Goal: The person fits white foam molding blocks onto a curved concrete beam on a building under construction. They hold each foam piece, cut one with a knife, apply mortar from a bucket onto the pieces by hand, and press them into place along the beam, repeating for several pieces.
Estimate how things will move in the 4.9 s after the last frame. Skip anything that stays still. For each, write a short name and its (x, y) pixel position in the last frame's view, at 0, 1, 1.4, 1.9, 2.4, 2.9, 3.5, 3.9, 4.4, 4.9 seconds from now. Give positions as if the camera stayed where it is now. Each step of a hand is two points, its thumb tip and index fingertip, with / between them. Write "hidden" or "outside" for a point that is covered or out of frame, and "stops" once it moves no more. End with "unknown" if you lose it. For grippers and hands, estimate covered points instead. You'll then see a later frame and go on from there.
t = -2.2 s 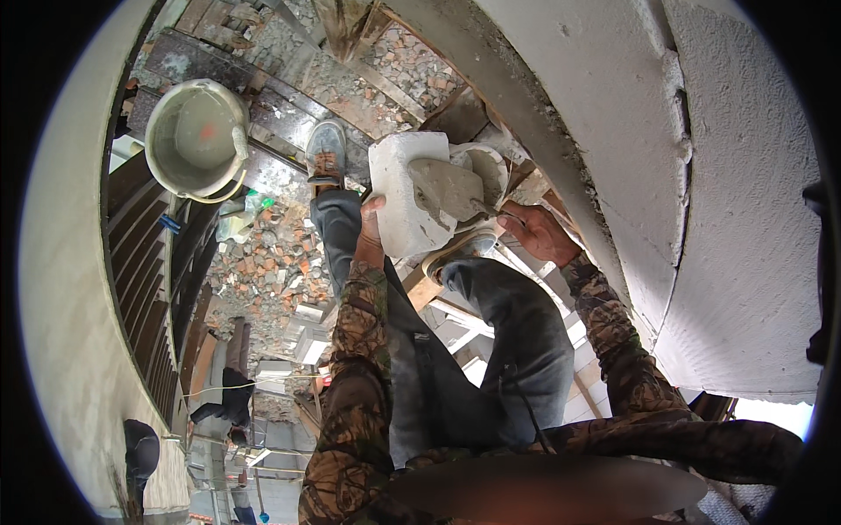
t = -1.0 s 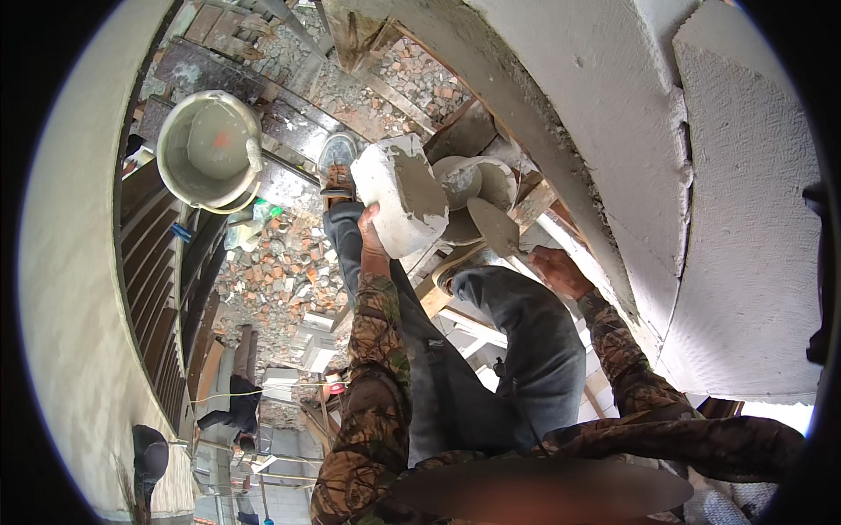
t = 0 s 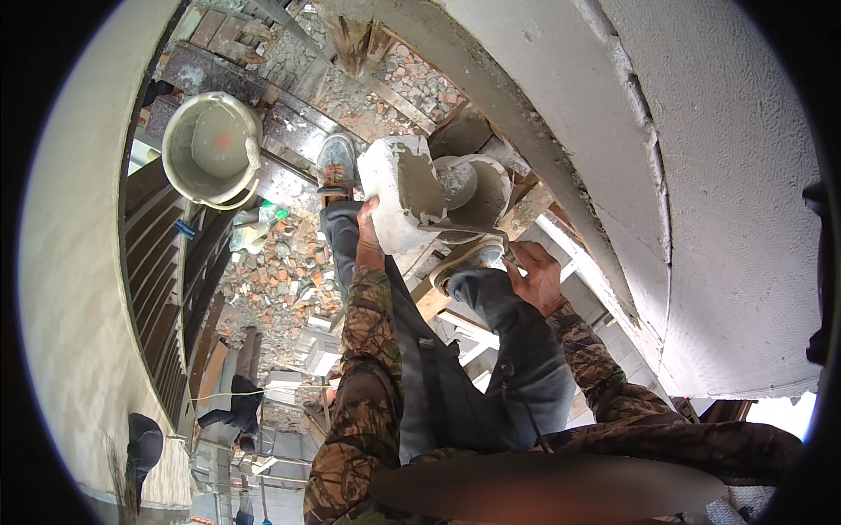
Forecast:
white foam block: (402, 192) (403, 198) (405, 206) (531, 399) hidden hidden hidden hidden hidden hidden
wooden-handled trowel: (481, 235) (498, 226) (484, 219) hidden hidden hidden (487, 205) stops
left hand: (371, 202)/(388, 186) (370, 209)/(393, 195) (379, 235)/(403, 209) (444, 481)/(510, 314) unknown
right hand: (510, 265)/(513, 245) (506, 250)/(510, 245) (499, 258)/(502, 232) (569, 474)/outside unknown

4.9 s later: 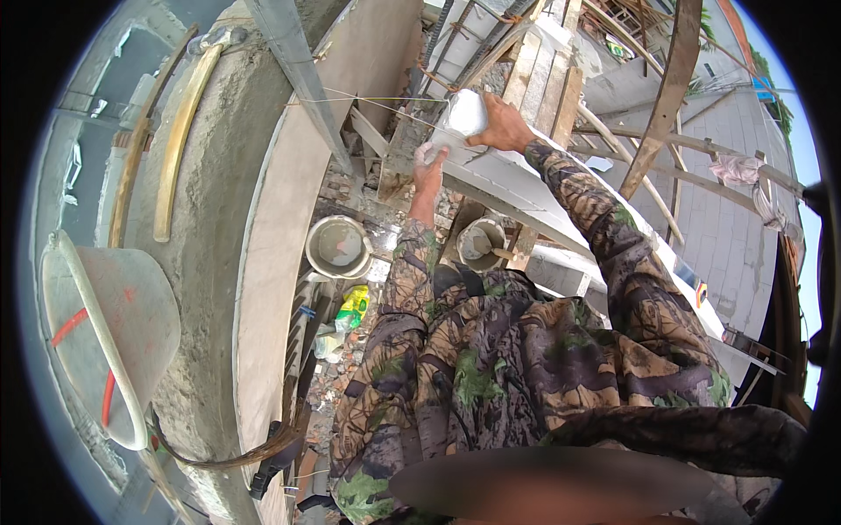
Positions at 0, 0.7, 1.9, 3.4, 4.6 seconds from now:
left hand: (445, 148)/(432, 144) (445, 143)/(428, 138) (441, 142)/(432, 135) (454, 118)/(441, 120) (449, 117)/(433, 120)
right hand: (468, 142)/(485, 94) (464, 135)/(481, 100) (472, 113)/(480, 104) (457, 94)/(454, 83) (495, 229)/(498, 226)

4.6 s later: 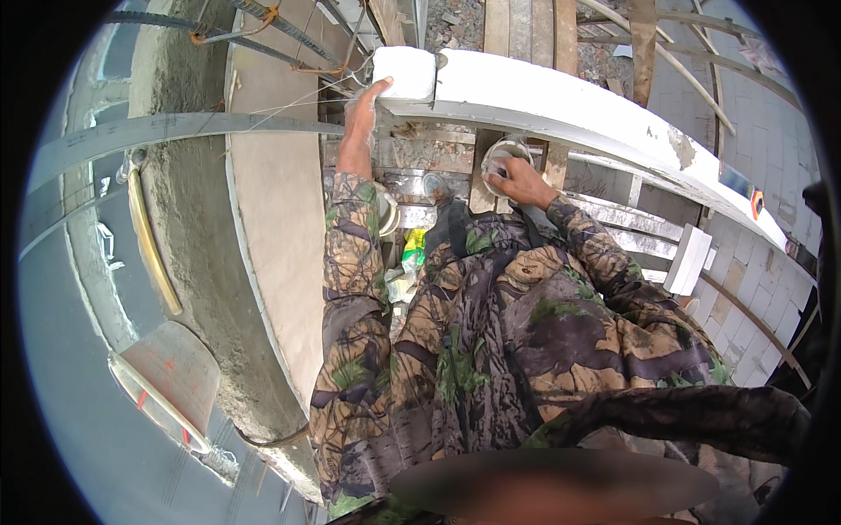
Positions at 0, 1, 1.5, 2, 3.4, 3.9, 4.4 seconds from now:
white foam block: (403, 76) (419, 94) stops
small white block chip: hidden hidden hidden hidden (133, 278) (156, 258) (134, 279)
left hand: (390, 80)/(384, 82) (443, 191)/(450, 187) (437, 194)/(439, 199) (435, 189)/(426, 191) (137, 279)/(127, 274) (149, 260)/(149, 258) (134, 276)/(130, 277)
right hand: (487, 177)/(493, 169) (446, 74)/(412, 79) unknown

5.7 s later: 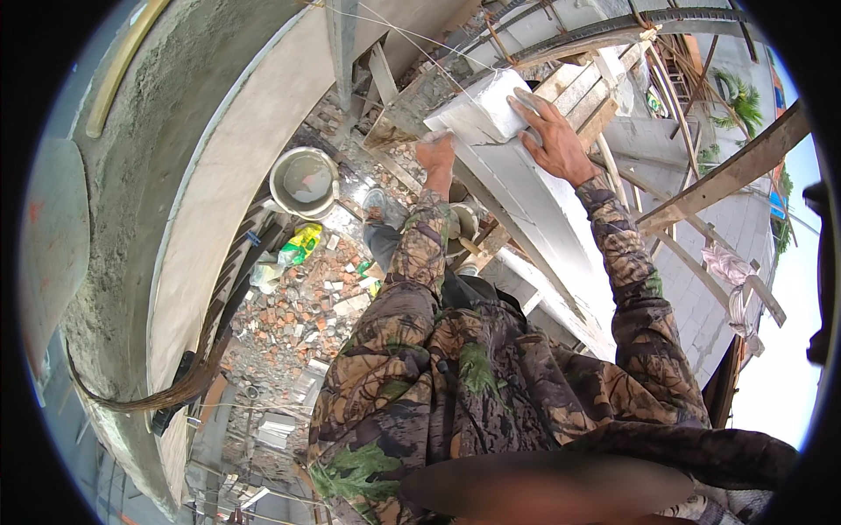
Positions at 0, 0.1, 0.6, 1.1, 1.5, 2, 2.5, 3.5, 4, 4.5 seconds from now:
left hand: (451, 133)/(448, 135) (451, 133)/(448, 135) (451, 133)/(447, 134) (461, 144)/(458, 145) (460, 143)/(457, 142) (455, 136)/(453, 135) (458, 139)/(456, 136) (418, 159)/(419, 159) (429, 124)/(429, 127) (422, 153)/(421, 157)
right hand: (526, 133)/(512, 97) (526, 133)/(512, 97) (527, 132)/(511, 98) (524, 129)/(511, 95) (522, 129)/(509, 94) (517, 125)/(508, 88) (519, 126)/(509, 90) (533, 104)/(528, 78) (584, 223)/(584, 210) (518, 252)/(522, 244)

